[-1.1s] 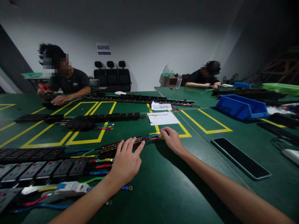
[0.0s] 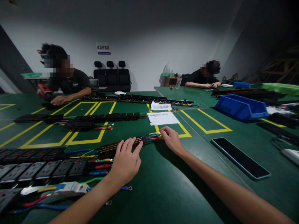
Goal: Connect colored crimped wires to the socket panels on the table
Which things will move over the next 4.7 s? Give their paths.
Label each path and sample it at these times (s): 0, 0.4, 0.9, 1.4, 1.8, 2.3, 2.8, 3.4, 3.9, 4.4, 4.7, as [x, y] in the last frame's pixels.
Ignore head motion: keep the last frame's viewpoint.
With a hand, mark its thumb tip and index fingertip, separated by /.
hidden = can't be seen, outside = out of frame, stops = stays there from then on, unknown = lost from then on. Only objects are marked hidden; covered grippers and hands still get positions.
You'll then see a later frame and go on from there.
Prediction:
right hand: [162, 131]/[159, 133] [162, 131]/[159, 133] [162, 131]/[159, 133] [162, 129]/[160, 133] [159, 131]/[159, 133] [156, 134]/[156, 127] [159, 131]/[158, 128] [163, 130]/[160, 132] [162, 132]/[159, 130] [162, 134]/[156, 126] [160, 134]/[154, 125]

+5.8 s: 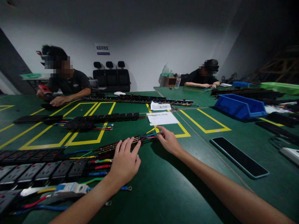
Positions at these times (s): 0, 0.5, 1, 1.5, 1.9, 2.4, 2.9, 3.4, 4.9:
right hand: [159, 135]/[156, 128] [156, 135]/[154, 128] [155, 135]/[154, 129] [158, 131]/[157, 130] [162, 130]/[164, 137] [156, 137]/[160, 144] [158, 138]/[154, 137] [159, 136]/[154, 136] [155, 134]/[158, 135]

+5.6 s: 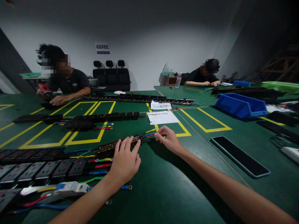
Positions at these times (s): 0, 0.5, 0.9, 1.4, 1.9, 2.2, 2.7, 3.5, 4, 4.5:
dark red socket panel with colored wires: [121, 144] [119, 145] [122, 138] [125, 137] [128, 135] [127, 137] [122, 140] stops
right hand: [154, 134]/[158, 134] [156, 134]/[157, 134] [157, 131]/[159, 134] [157, 129]/[160, 132] [158, 127]/[161, 130] [158, 128]/[161, 131] [155, 133]/[158, 135] [154, 136]/[155, 139] [154, 138]/[154, 141] [154, 136]/[156, 139]

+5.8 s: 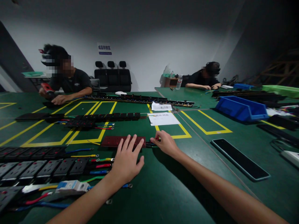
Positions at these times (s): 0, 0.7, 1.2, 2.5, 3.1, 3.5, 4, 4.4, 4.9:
right hand: [152, 139]/[156, 141] [154, 137]/[155, 138] [156, 134]/[158, 138] [157, 136]/[155, 137] [157, 135]/[156, 139] [154, 137]/[155, 140] [155, 135]/[157, 139] [158, 135]/[156, 134] [157, 135]/[157, 139]

